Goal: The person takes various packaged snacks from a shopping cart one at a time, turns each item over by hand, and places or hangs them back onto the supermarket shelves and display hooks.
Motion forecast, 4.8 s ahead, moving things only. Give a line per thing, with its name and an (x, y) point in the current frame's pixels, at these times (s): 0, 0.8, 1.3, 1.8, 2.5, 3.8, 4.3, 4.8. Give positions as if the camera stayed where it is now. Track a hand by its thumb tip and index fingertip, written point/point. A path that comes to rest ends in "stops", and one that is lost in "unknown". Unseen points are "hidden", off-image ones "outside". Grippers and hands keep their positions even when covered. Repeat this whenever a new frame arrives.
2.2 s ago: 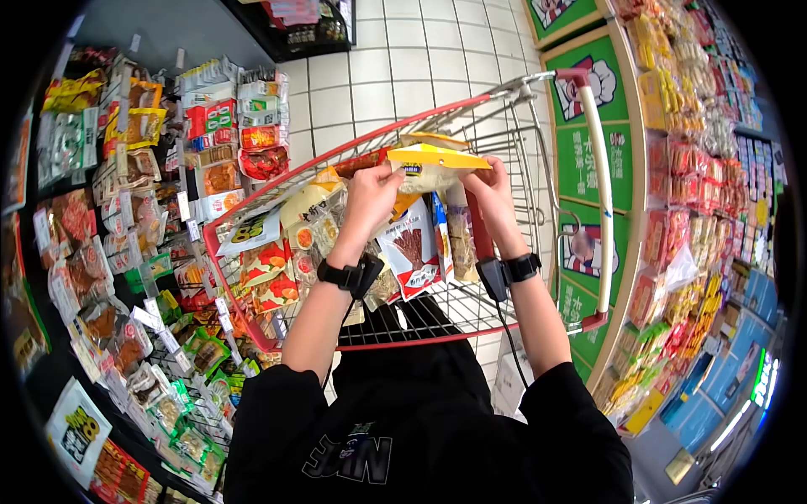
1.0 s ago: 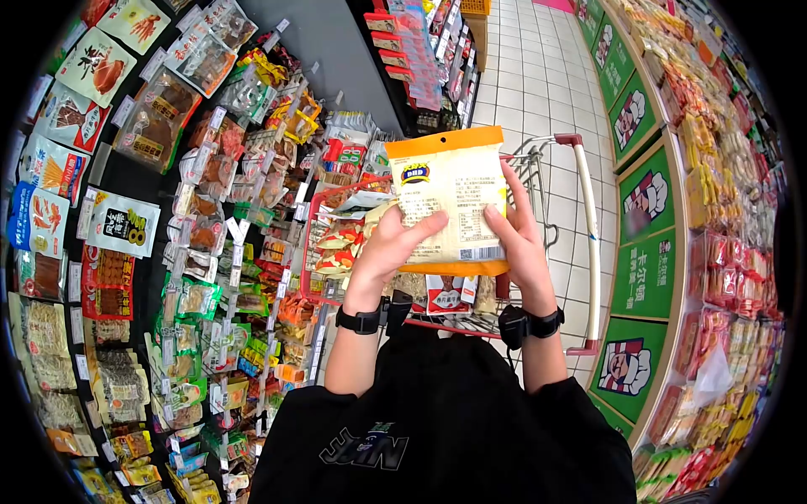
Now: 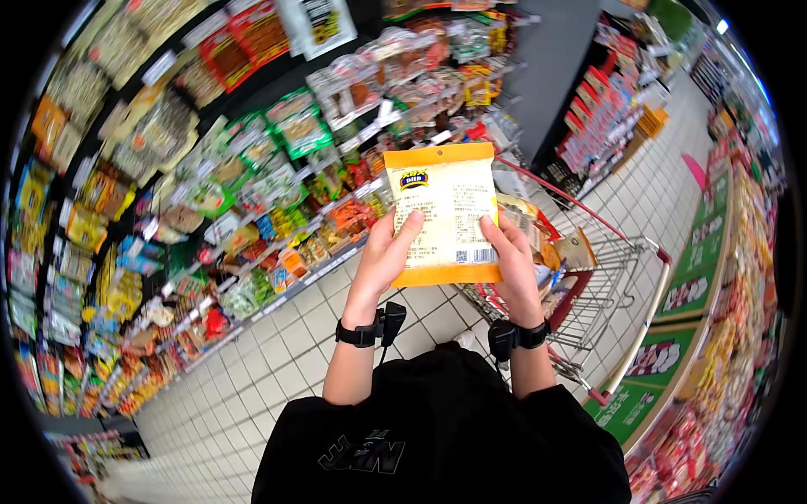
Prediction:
yellow sunflower seed bag: (443, 214) (201, 341) (180, 329) (170, 318) (129, 377) (100, 298) (82, 265) (82, 251)
left hand: (418, 210)/(424, 204) (167, 383)/(175, 361) (144, 366)/(145, 350) (153, 341)/(151, 334) (136, 405)/(124, 398) (87, 316)/(88, 310) (65, 287)/(63, 281) (48, 270)/(44, 261)
right hand: (486, 216)/(471, 205) (196, 354)/(193, 338) (176, 327)/(171, 314) (163, 303)/(160, 298) (134, 406)/(122, 383) (91, 298)/(91, 287) (76, 272)/(78, 261) (73, 262)/(74, 250)

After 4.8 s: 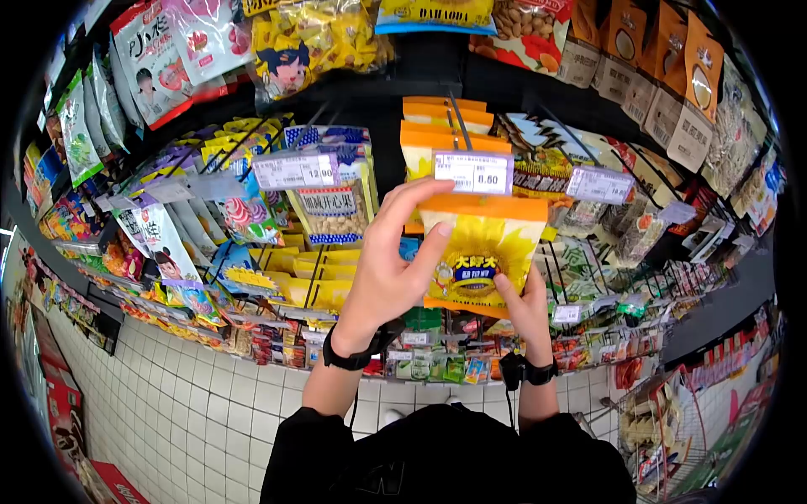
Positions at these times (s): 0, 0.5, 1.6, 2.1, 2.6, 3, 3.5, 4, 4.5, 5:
yellow sunflower seed bag: (479, 255) (466, 239) (457, 212) (455, 211) (455, 197) (455, 197) (455, 197) (455, 197) hidden hidden
left hand: (445, 224)/(444, 182) (441, 192)/(451, 132) (452, 222)/(455, 174) (444, 273)/(445, 239) (426, 293)/(431, 291) (512, 343)/(510, 354) (655, 418)/(651, 420) (693, 445)/(691, 446) (706, 430)/(705, 433) (704, 442)/(700, 446)
right hand: (498, 276)/(504, 252) (493, 257)/(498, 232) (488, 224)/(487, 207) (491, 239)/(489, 228) (532, 276)/(528, 269) (589, 329)/(578, 330) (680, 424)/(673, 441) (690, 478)/(681, 490) (705, 462)/(701, 473) (704, 464)/(702, 469)

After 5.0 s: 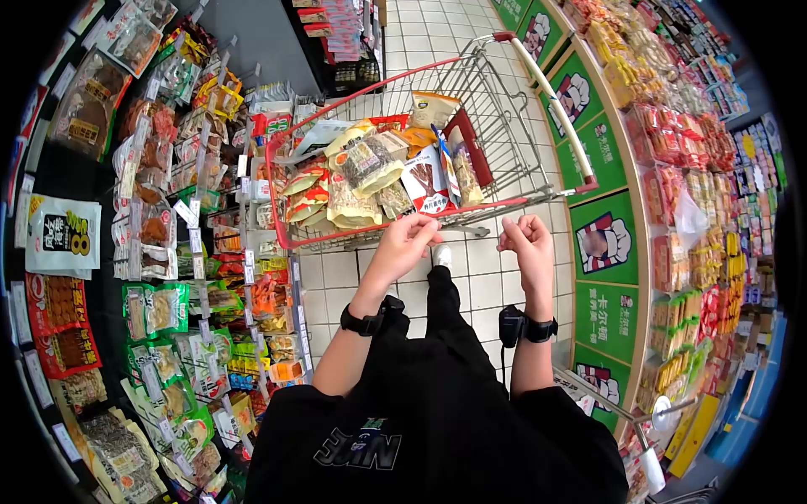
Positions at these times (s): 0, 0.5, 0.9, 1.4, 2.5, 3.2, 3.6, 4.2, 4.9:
blue and white fish snack pouch: (446, 164) (446, 164) (441, 163) (439, 146) (282, 192) (227, 209) (197, 212) (186, 175) (194, 213)
left hand: (433, 219)/(440, 223) (465, 156)/(454, 163) (456, 158)/(452, 165) (436, 148)/(438, 154) (281, 283)/(285, 264) (262, 376)/(177, 367) (227, 348)/(161, 335) (166, 266)/(123, 269) (178, 291)/(158, 288)
right hand: (507, 216)/(519, 228) (496, 153)/(493, 151) (485, 148)/(484, 154) (475, 144)/(475, 151) (327, 216)/(331, 173) (233, 395)/(207, 303) (204, 307)/(195, 283) (202, 166)/(188, 183) (209, 187)/(197, 205)

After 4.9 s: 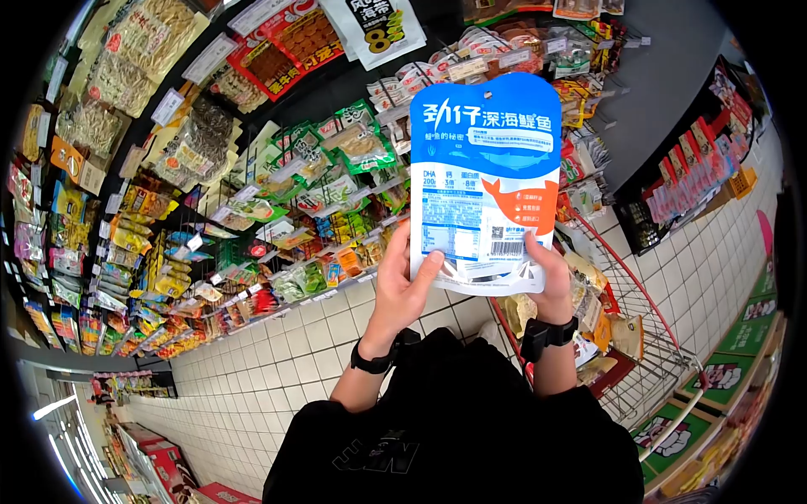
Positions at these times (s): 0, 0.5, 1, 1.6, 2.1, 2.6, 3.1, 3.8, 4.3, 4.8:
blue and white fish snack pouch: (484, 184) (469, 169) (432, 151) (414, 142) (404, 79) outside outside outside outside outside
left hand: (440, 250)/(428, 215) (384, 235)/(376, 208) (300, 175)/(284, 156) (258, 158)/(231, 137) (222, 148)/(196, 80) outside unknown
right hand: (528, 233)/(505, 213) (468, 226)/(465, 201) (369, 206)/(373, 192) (310, 200)/(315, 181) (259, 166)/(256, 104) outside unknown

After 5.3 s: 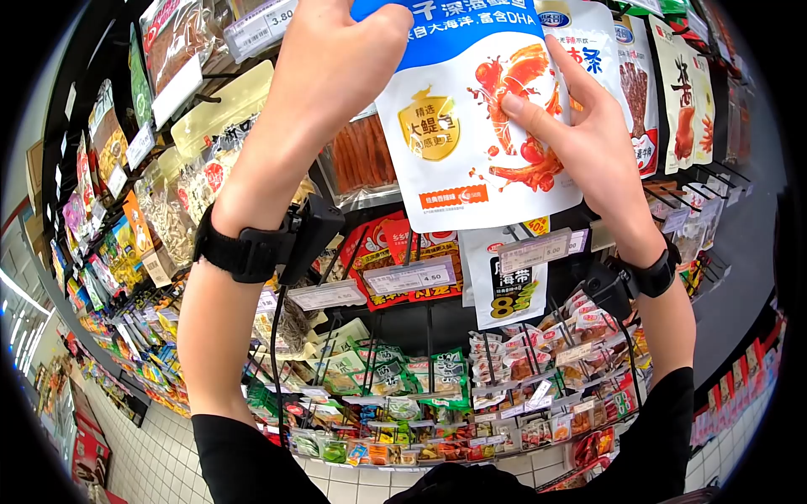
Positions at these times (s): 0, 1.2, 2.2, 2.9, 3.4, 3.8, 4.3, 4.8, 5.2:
blue and white fish snack pouch: (464, 91) (467, 105) (447, 119) stops
left hand: (408, 11)/outside (425, 27)/outside (321, 267)/(336, 211) outside outside unknown
right hand: (509, 98)/(540, 42) (496, 114)/(536, 62) (472, 206)/(539, 126) outside outside unknown

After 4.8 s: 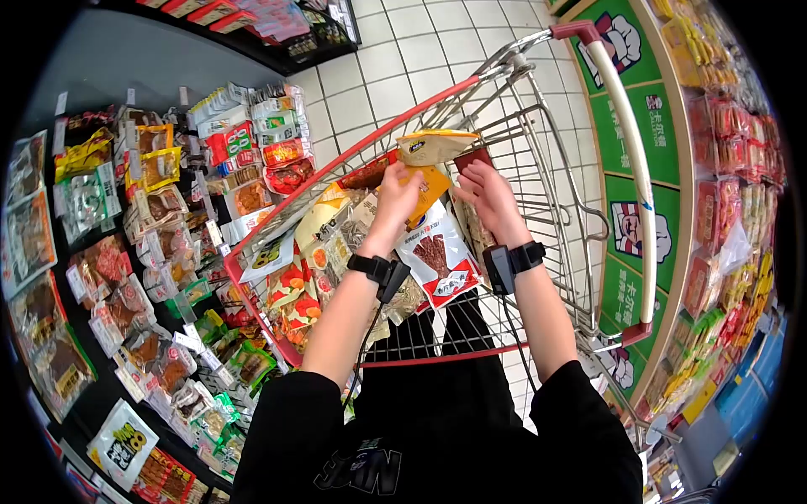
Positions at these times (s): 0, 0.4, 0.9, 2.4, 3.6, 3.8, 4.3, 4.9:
yellow sunflower seed bag: (436, 146) (435, 144) (434, 169) (560, 418) outside outside outside outside
left hand: (418, 170)/(402, 162) (412, 142)/(406, 149) (410, 175)/(410, 177) (563, 486)/(561, 455) outside outside outside outside
right hand: (474, 167)/(471, 161) (451, 150)/(457, 145) (455, 162)/(453, 160) (612, 449)/(585, 432) outside outside outside outside

